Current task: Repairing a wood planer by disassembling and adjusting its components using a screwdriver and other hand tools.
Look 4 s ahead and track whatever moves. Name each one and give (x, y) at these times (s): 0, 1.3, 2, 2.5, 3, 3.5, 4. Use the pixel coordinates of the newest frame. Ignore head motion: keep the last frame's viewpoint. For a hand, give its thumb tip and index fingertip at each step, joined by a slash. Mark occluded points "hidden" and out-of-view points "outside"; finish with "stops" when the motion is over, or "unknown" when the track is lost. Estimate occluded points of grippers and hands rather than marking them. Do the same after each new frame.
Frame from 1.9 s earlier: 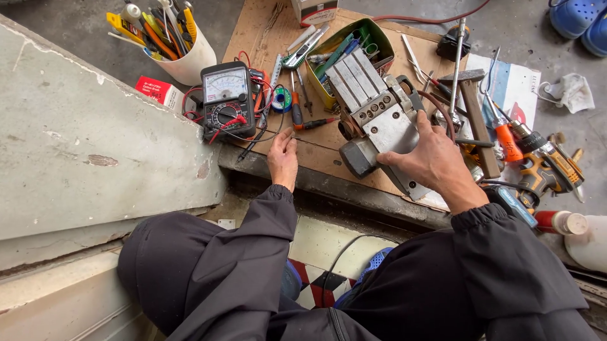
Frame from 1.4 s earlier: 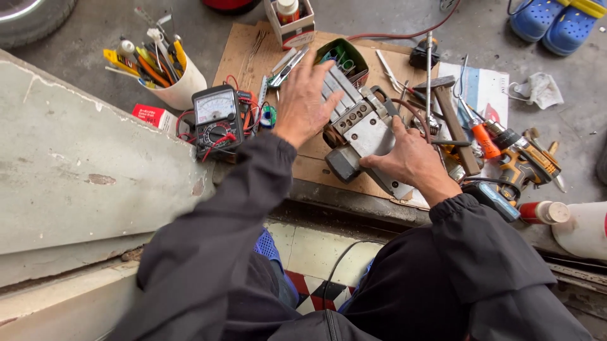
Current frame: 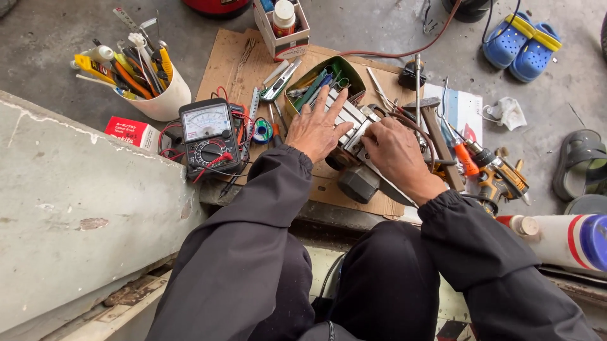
left hand: (352, 124)/(343, 91) (351, 145)/(340, 90) stops

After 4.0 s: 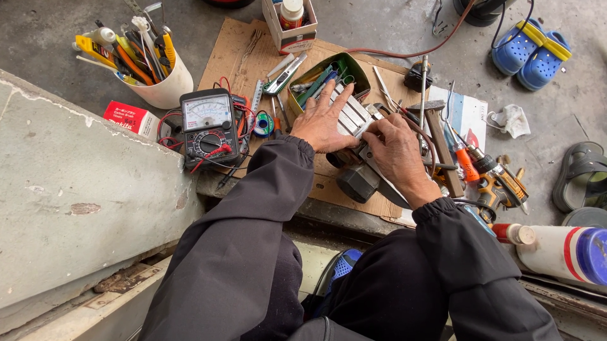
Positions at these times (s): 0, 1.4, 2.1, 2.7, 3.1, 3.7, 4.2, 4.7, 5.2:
metal electric wood planer: (363, 151) (374, 152) (379, 142) (381, 144) (377, 145) (367, 152) (376, 150) (375, 142) (369, 145)
T-handle socket wrench: (422, 110) (422, 110) (422, 110) (422, 110) (422, 110) (422, 110) (422, 110) (420, 110) (566, 66)
left hand: (355, 141)/(348, 86) (355, 145)/(349, 89) (363, 138)/(376, 123) (373, 139)/(374, 124) (371, 130)/(352, 89) (363, 127)/(350, 90) (373, 125)/(339, 86) (376, 121)/(341, 84) (356, 134)/(334, 84)
right hand: (363, 135)/(369, 134) (371, 202)/(405, 150) (374, 186)/(407, 146) (373, 189)/(405, 149) (378, 184)/(400, 150) (374, 131)/(381, 126) (408, 113)/(404, 113) (428, 128)/(413, 121) (576, 50)/(571, 57)

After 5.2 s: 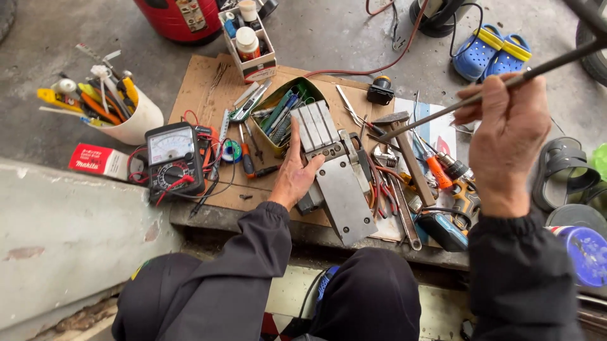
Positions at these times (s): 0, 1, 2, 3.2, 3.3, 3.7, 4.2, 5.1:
T-handle socket wrench: (493, 89) (413, 111) (408, 105) (410, 105) (415, 102) (419, 98) (415, 98) (423, 98)
right hand: (493, 77)/(490, 83) (407, 97)/(407, 104) (397, 96)/(395, 99) (408, 98)/(404, 89) (413, 98)/(410, 80) (412, 95)/(412, 91) (404, 101)/(407, 97) (414, 96)/(424, 97)

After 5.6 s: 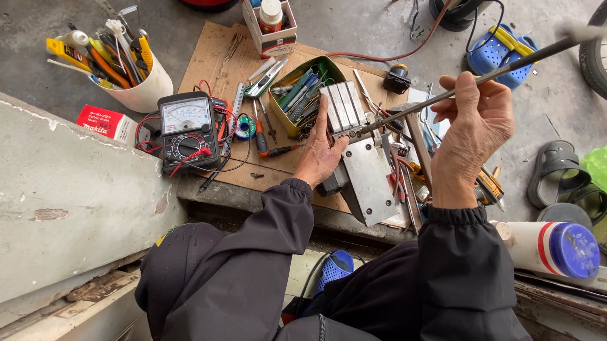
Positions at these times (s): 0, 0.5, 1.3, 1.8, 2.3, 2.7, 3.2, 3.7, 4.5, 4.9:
T-handle socket wrench: (467, 85) (468, 90) (468, 92) (459, 92) (455, 95) (456, 95) (452, 96) stops
right hand: (465, 79)/(473, 80) (462, 80)/(463, 82) (453, 85)/(465, 66) (440, 89)/(447, 72) (429, 92)/(436, 90) (425, 90)/(435, 93) (418, 94)/(424, 70) (424, 87)/(433, 66) (433, 96)/(438, 77) (438, 89)/(440, 91)

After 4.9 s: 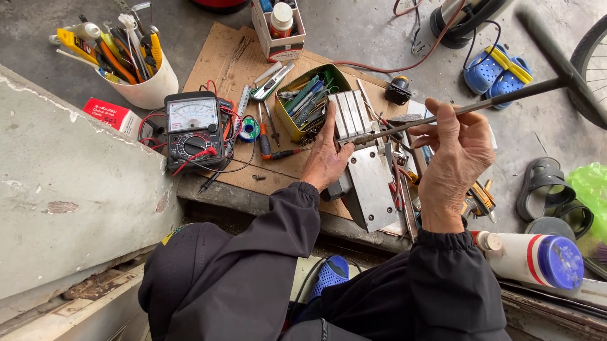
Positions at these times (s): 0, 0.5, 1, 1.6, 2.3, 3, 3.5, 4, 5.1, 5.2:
metal electric wood planer: (361, 161) (363, 161) (365, 164) (371, 169) (368, 169) (358, 168) (359, 167) (360, 165) stops
T-handle socket wrench: (460, 112) (463, 107) (464, 116) (475, 130) (468, 127) (459, 127) (447, 122) (447, 122) (494, 137) (499, 138)
left hand: (351, 141)/(333, 101) (352, 142)/(333, 102) (355, 148)/(335, 108) (364, 160)/(383, 138) (383, 153)/(372, 144) (376, 165)/(368, 134) (370, 157)/(380, 125) (379, 155)/(371, 120) (362, 143)/(360, 137) (362, 142)/(360, 137)
right hand: (449, 105)/(450, 107) (448, 107)/(455, 112) (458, 110)/(463, 113) (456, 127)/(456, 114) (433, 127)/(435, 114) (423, 126)/(424, 120) (411, 130)/(408, 120) (408, 115)/(408, 114) (451, 133)/(453, 127) (458, 136)/(457, 129)

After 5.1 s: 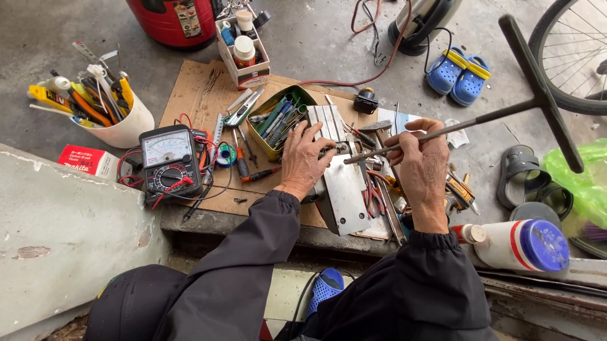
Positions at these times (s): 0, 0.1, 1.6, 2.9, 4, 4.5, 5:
metal electric wood planer: (338, 169) (338, 169) (317, 170) (316, 173) stops
T-handle socket wrench: (446, 131) (451, 131) (349, 121) stops
left hand: (334, 151)/(333, 146) (335, 150)/(333, 146) (325, 146)/(309, 151) (327, 158)/(327, 153) (331, 159)/(324, 148) (332, 155)/(320, 153) (334, 151)/(325, 151)
right hand: (408, 132)/(409, 126) (414, 134)/(413, 128) (340, 146)/(337, 140) (340, 146)/(337, 143) stops

